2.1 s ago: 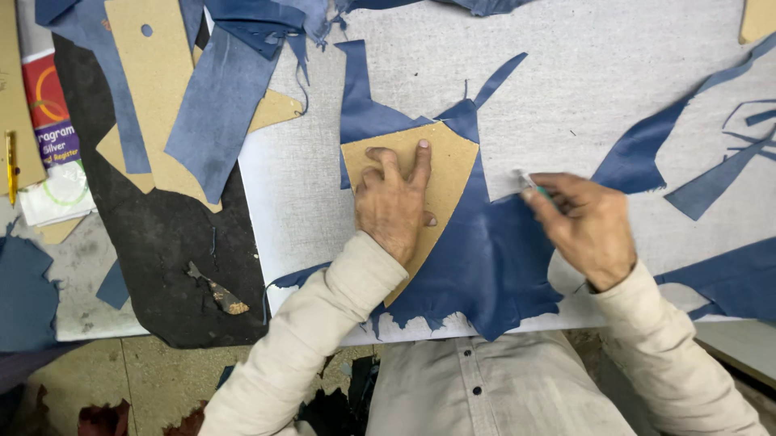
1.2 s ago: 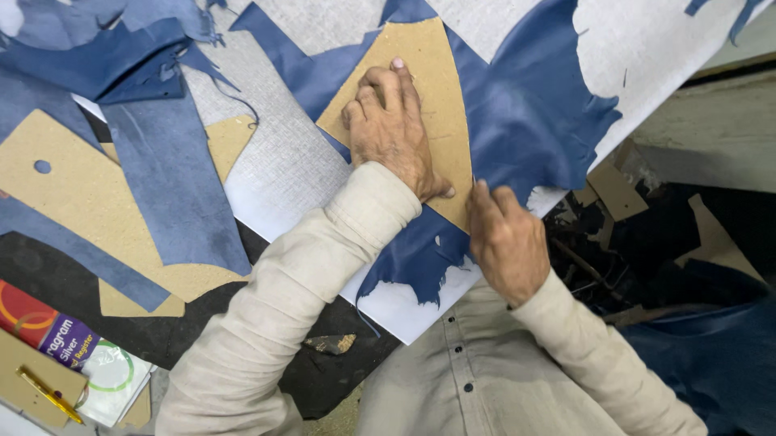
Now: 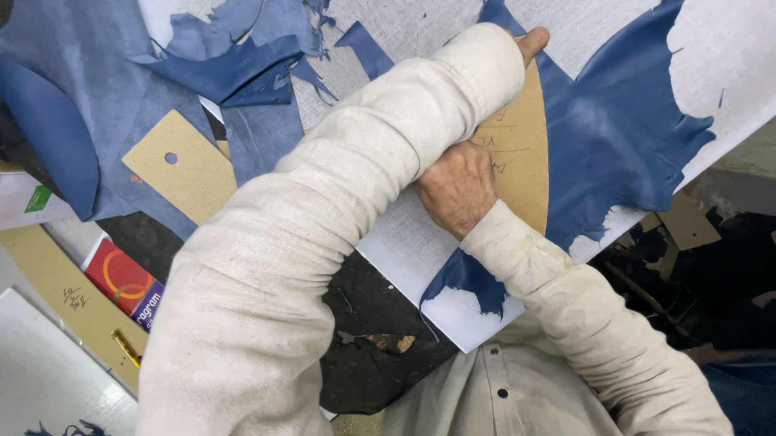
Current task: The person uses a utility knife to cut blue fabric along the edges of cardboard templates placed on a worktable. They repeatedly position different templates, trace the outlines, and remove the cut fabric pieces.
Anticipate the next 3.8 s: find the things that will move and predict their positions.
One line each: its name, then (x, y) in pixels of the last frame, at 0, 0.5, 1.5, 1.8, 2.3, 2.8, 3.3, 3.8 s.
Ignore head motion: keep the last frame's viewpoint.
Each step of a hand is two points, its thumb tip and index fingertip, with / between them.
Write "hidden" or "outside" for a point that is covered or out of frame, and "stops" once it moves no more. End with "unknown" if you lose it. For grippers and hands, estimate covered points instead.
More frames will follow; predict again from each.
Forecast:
teal utility knife: (566, 255) (594, 283) (554, 236) (598, 300) (621, 251) (739, 180) (673, 155) (655, 163)
fan-shaped cardboard template: (515, 145) (511, 156) (481, 121) (481, 124) (533, 133) (539, 102) (545, 121) (551, 125)
large ragged blue fabric piece: (612, 133) (615, 141) (600, 149) (594, 156) (637, 90) stops
fan-shaped blue fabric panel: hidden hidden hidden hidden hidden (458, 73) (481, 84) (409, 126)
left hand: (511, 68)/(534, 39) (495, 87)/(541, 43) (516, 225)/(512, 102) (514, 231)/(511, 106) (466, 164)/(433, 121) (419, 72)/(394, 67) (464, 116)/(411, 104) (358, 139)/(325, 132)
right hand: (428, 168)/(432, 173) (603, 289)/(607, 275) (546, 252)/(556, 233) (593, 317)/(600, 297) (587, 240)/(613, 204) (591, 208)/(590, 146) (630, 175)/(627, 125) (620, 184)/(640, 113)

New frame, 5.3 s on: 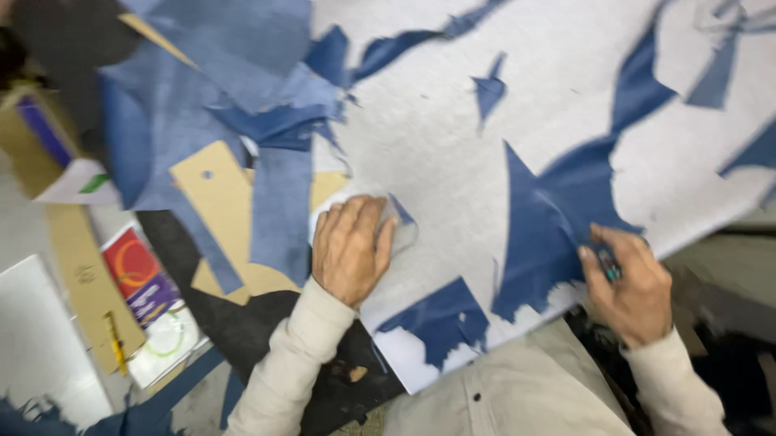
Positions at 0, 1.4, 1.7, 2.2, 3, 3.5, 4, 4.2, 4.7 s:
teal utility knife: (609, 265) (745, 181) (759, 180) (736, 205) outside outside outside outside outside
large ragged blue fabric piece: (552, 230) (611, 164) (580, 158) (579, 158) (580, 159) (595, 159) stops
left hand: (381, 218)/(376, 197) (594, 165)/(581, 116) (685, 229)/(640, 150) (670, 231)/(645, 152) (596, 230)/(539, 183) (761, 232)/(738, 189) outside outside outside
right hand: (585, 252)/(597, 231) (731, 165)/(738, 137) (751, 175)/(770, 135) (720, 202)/(736, 160) outside outside outside outside outside

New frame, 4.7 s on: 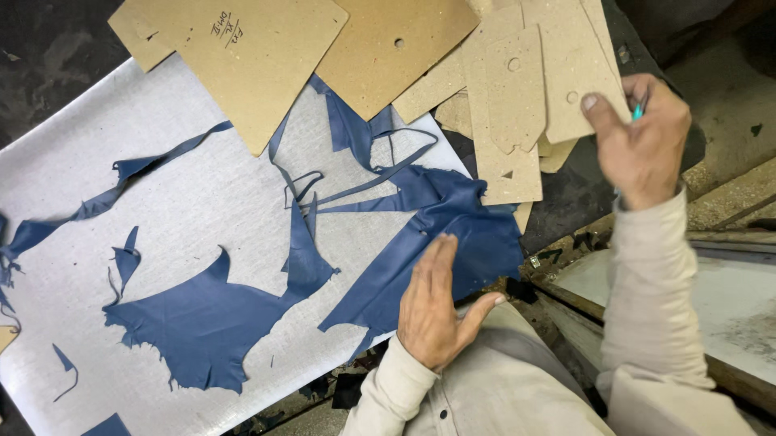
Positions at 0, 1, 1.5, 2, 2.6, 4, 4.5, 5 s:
teal utility knife: (639, 107) (418, 244) (319, 305) (251, 363) (267, 357) (224, 359) (327, 313) (180, 342)
small rectangular cardboard template: hidden hidden (249, 325) (187, 356) (193, 350) (223, 332) (217, 336) (235, 328)
large ragged blue fabric piece: (206, 325) (206, 325) (166, 338) (147, 329) stops
curved cardboard template with round hole: (572, 61) (446, 110) hidden hidden hidden hidden hidden hidden
left hand: (496, 297)/(446, 237) (465, 242)/(426, 202) (196, 404)/(185, 391) (167, 398)/(153, 386) (162, 390)/(151, 381) (203, 350)/(227, 320) (187, 348)/(217, 324) (272, 408)/(230, 357)

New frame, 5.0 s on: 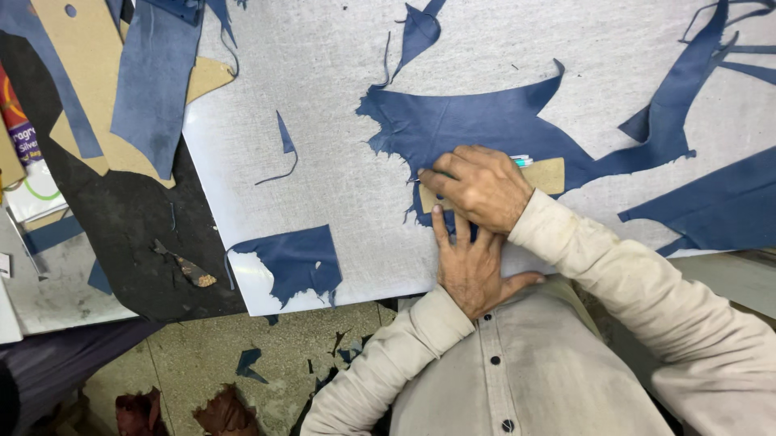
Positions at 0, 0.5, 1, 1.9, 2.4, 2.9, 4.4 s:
teal utility knife: (517, 162) (715, 154) (599, 160) hidden hidden (620, 221) (636, 150)
small rectangular cardboard template: (533, 178) (486, 192) (504, 188) (528, 183) (523, 183) (501, 232) (485, 252)
rectangular blue fabric strip: hidden hidden hidden hidden hidden (534, 177) (539, 160)
left hand: (545, 282)/(505, 208) (547, 280)/(502, 201) (494, 211)/(528, 174) (504, 170)/(543, 170) (509, 163)/(546, 168) (470, 253)/(497, 236) (491, 217)/(457, 138)
right hand: (444, 192)/(429, 173) (600, 155)/(598, 150) (600, 180)/(608, 165) (430, 212)/(432, 203) (451, 250)/(448, 224) (590, 199)/(613, 178) (602, 159)/(616, 158)

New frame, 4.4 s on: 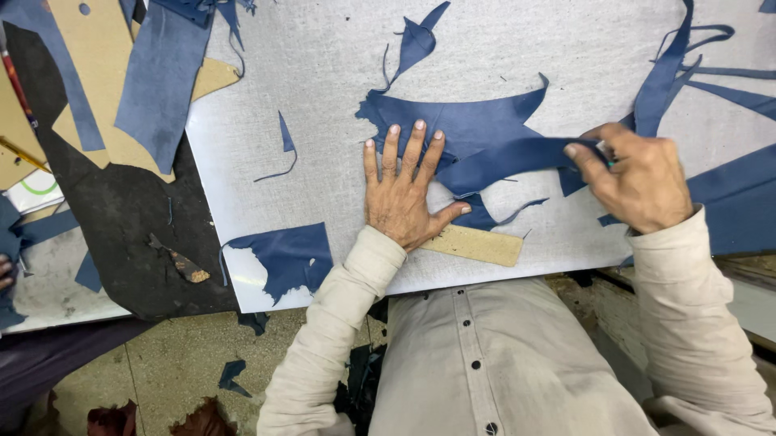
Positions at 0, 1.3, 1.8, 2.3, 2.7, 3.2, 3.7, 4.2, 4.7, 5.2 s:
teal utility knife: (603, 149) (566, 22) (421, 104) (382, 140) (353, 167) (348, 166) (423, 157) (506, 112) (349, 208) (277, 310)
large ragged blue fabric piece: (461, 124) (518, 41) (420, 48) (435, 75) stops
rectangular blue fabric strip: (515, 159) (466, 199) (428, 166) (407, 166) (392, 152) (416, 173) (392, 160) (466, 78) (296, 265) (190, 220)
pointed blue fabric scrap: (477, 213) (419, 241) (397, 196) (380, 196) (375, 203) (367, 206) (381, 203) (383, 193) (386, 179) (386, 179)
left hand: (471, 212)/(440, 134) (411, 199)/(405, 204) (364, 162)/(359, 145) (349, 176)/(338, 158) (348, 181)/(330, 167) (345, 183)/(339, 174) (352, 185)/(336, 169) (383, 202)/(326, 158) (267, 303)/(264, 297) (196, 281)/(187, 272)
right hand: (573, 157)/(585, 157) (516, 19)/(528, 23) (411, 117)/(418, 89) (450, 152)/(440, 117) (362, 180)/(361, 163) (366, 177)/(354, 157) (408, 159)/(419, 133) (479, 119)/(495, 105) (330, 245)/(338, 227) (227, 300)/(231, 295)

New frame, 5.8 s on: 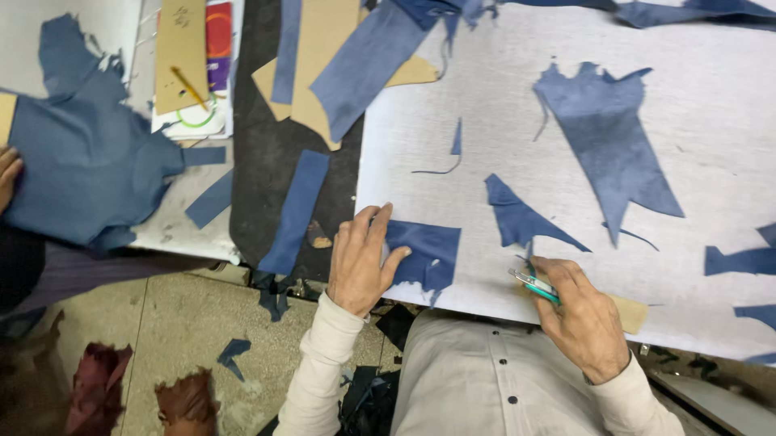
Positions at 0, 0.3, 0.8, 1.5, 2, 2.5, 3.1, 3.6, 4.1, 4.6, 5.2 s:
teal utility knife: (537, 287) (583, 290) outside (655, 137) (766, 254) (758, 236) (573, 251) (760, 254) (769, 254) outside outside
small rectangular cardboard template: (618, 311) (583, 286) (756, 271) outside outside outside outside outside outside (720, 201) (720, 201)
large ragged blue fabric piece: (606, 145) (606, 145) (606, 145) (600, 129) (650, 279) (638, 147) (644, 146) (654, 138) (612, 137) (649, 161) (622, 181)
square-cornered blue fabric scrap: (424, 254) (457, 232) (511, 158) (563, 285) hidden hidden hidden hidden hidden hidden hidden
pointed blue fabric scrap: (521, 220) (521, 220) (521, 220) (521, 220) (521, 220) (521, 220) (521, 220) (596, 312) hidden hidden hidden
left hand: (403, 249)/(385, 207) (430, 218)/(420, 214) (507, 191)/(480, 152) (560, 309)/(564, 290) (597, 242)/(638, 223) (562, 166)/(558, 145) (552, 155)/(537, 137) (583, 306)/(587, 276) (688, 148)/(696, 118) (699, 196)/(693, 186) (633, 221)/(625, 153)
right hand: (536, 292)/(535, 259) (579, 305)/(597, 263) (729, 261)/(731, 262) (627, 155)/(658, 145) (709, 269)/(706, 239) (706, 226)/(706, 202) (564, 254)/(574, 215) (746, 256)/outside (755, 264)/outside outside outside

